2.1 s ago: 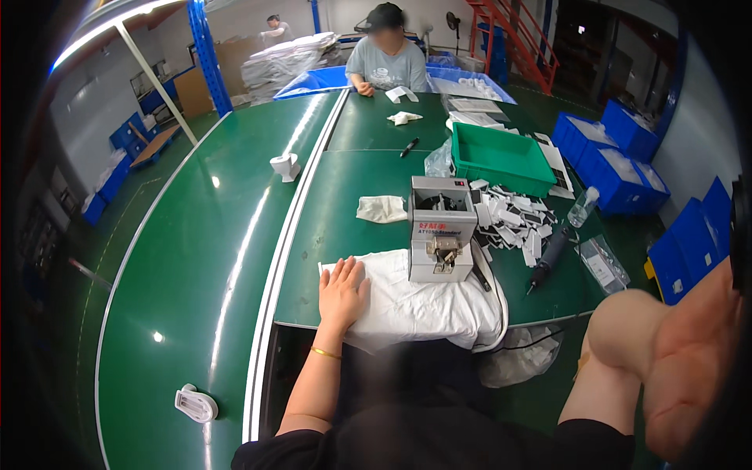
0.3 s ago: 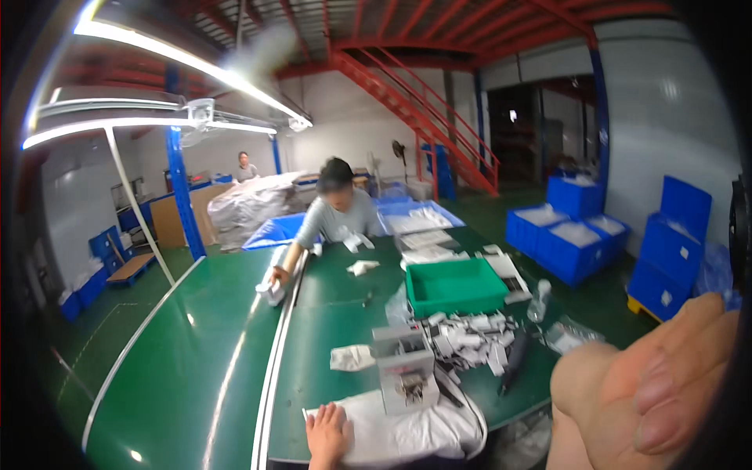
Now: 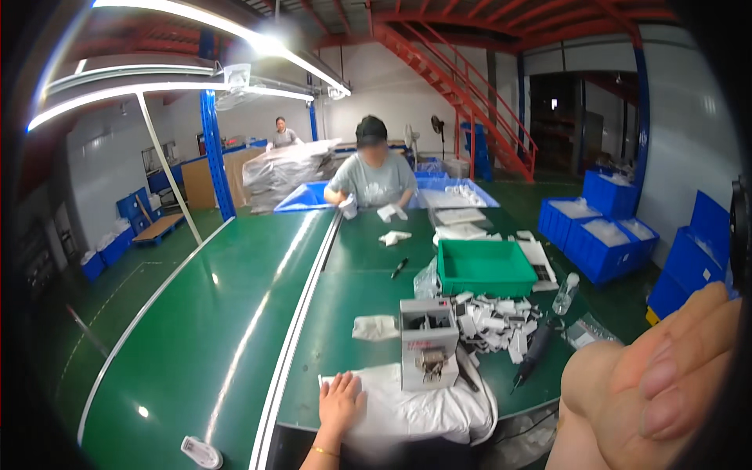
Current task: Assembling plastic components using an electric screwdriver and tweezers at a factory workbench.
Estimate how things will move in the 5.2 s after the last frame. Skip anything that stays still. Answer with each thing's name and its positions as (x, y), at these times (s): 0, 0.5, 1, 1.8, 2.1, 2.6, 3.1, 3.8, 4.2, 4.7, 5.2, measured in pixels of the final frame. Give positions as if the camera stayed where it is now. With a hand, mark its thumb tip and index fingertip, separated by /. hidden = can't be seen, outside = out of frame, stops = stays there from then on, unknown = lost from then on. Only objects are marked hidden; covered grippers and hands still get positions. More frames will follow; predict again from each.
white plastic housing with battery compartment: (201, 452) (201, 452) (201, 452) (201, 452) (247, 403) (432, 414) (438, 418) (420, 411) (421, 417) (422, 425) (418, 425)
white battery cover: hidden hidden hidden hidden hidden hidden hidden (495, 327) (484, 351) (464, 378) (497, 363)
left hand: (365, 394)/(357, 377) (363, 392)/(356, 376) (363, 391)/(354, 375) (232, 431)/(193, 401) (250, 424)/(211, 396) (418, 444)/(411, 408) (432, 450)/(428, 417) (437, 444)/(411, 395) (436, 444)/(408, 398) (434, 447)/(408, 403) (437, 447)/(405, 408)
right hand: (645, 434)/(643, 414) (645, 411)/(636, 394) (545, 394)/(590, 364) (398, 452)/(398, 441) (391, 449)/(392, 435) (416, 439)/(431, 405) (446, 419)/(438, 401) (497, 335)/(498, 329) (498, 363)/(489, 371) (490, 379)/(488, 369) (505, 362)/(512, 354)

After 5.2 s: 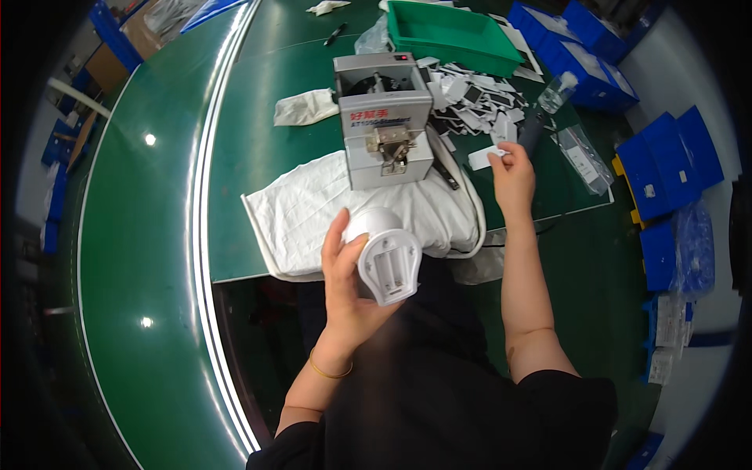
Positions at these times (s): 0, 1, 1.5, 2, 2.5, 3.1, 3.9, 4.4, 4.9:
white plastic housing with battery compartment: (384, 256) (353, 260) (335, 261) (324, 260) (319, 261) (315, 264) (310, 264) (321, 275) (332, 276)
black tweezers: (444, 172) (444, 172) (410, 268) (387, 293) (385, 288) (385, 287) (395, 280) (407, 282) (412, 286)
left hand: (414, 285)/(361, 231) (386, 288)/(324, 248) (369, 282)/(307, 253) (355, 282)/(296, 255) (346, 277)/(297, 261) (338, 272)/(308, 270) (352, 280)/(281, 256) (375, 302)/(286, 263) (381, 304)/(296, 265)
right hand: (488, 158)/(497, 148) (472, 166)/(472, 161) (423, 285)/(416, 269) (414, 298)/(413, 278) (414, 292)/(412, 275) (416, 289)/(413, 274) (431, 279)/(425, 266) (429, 286)/(431, 267) (427, 294)/(429, 270)

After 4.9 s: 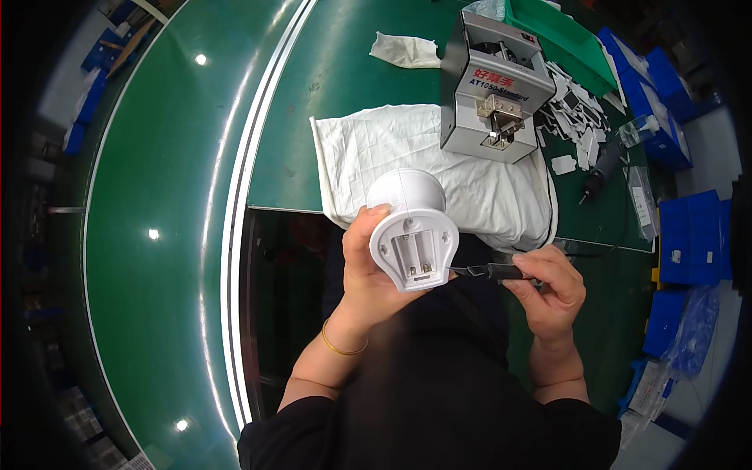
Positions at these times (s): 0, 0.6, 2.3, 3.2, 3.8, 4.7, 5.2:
white plastic housing with battery compartment: (411, 235) (414, 230) (437, 224) (446, 222) (459, 213) (467, 228) (476, 230)
white battery cover: (564, 164) (564, 164) (551, 163) (568, 148) (508, 221) (479, 256) (473, 244)
black tweezers: (496, 271) (517, 239) (525, 167) stops
left hand: (451, 281)/(383, 210) (455, 282)/(387, 197) (454, 272)/(417, 184) (464, 268)/(432, 185) (478, 265)/(443, 165) (485, 282)/(468, 198) (488, 280)/(466, 189)
right hand: (500, 283)/(515, 259) (518, 261)/(527, 241) (553, 159)/(568, 151) (582, 155)/(586, 147) (535, 210)/(542, 178) (485, 249)/(494, 225) (489, 234)/(501, 163)

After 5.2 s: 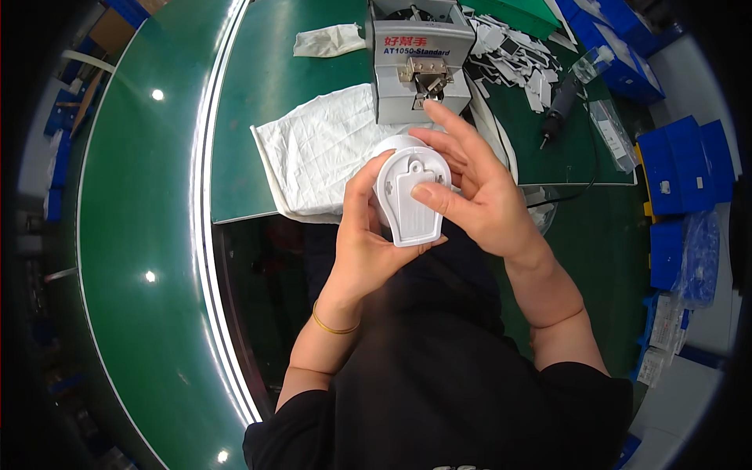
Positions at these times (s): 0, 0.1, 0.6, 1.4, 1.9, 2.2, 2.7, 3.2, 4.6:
white plastic housing with battery compartment: (411, 192) (410, 191) (411, 194) (389, 174) (373, 168) (371, 170) (364, 209) (355, 197) (245, 199)
white battery cover: (416, 207) (415, 208) (415, 212) (420, 185) (397, 186) (404, 198) (514, 161) (451, 244) hidden
black tweezers: (468, 116) (468, 116) (468, 116) (468, 116) (468, 116) (468, 116) (468, 116) (468, 116) (503, 92)
left hand: (443, 241)/(391, 152) (442, 240)/(390, 151) (440, 242)/(390, 158) (380, 193)/(407, 166) (390, 197)/(374, 150) (392, 199)/(350, 148) (418, 233)/(334, 209) (399, 214)/(341, 207) (274, 214)/(227, 194)
right hand: (422, 191)/(423, 117) (419, 191)/(418, 115) (414, 195)/(412, 128) (428, 158)/(399, 129) (409, 171)/(405, 149) (417, 208)/(411, 189) (545, 143)/(536, 119) (439, 210)/(425, 195) (506, 111)/(503, 110)

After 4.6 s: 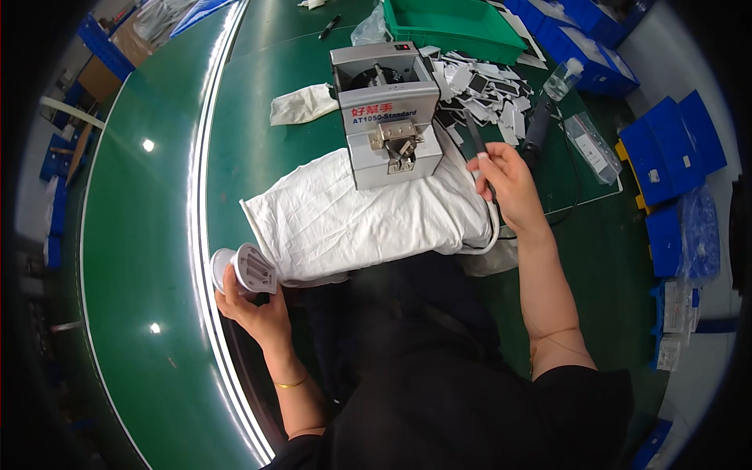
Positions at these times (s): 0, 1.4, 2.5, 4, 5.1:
white plastic housing with battery compartment: (244, 270) (248, 270) (264, 274) (279, 280) hidden
black tweezers: (476, 136) (355, 193) (339, 199) (334, 217) (333, 216)
left hand: (272, 281)/(227, 268) (282, 280)/(228, 269) (296, 284)/(244, 276) (310, 283)/(291, 285) (317, 283)/(296, 283)
right hand: (480, 158)/(477, 155) (357, 200)/(357, 195) (353, 217)/(351, 208) (349, 236)/(349, 226) (350, 234)/(350, 223)

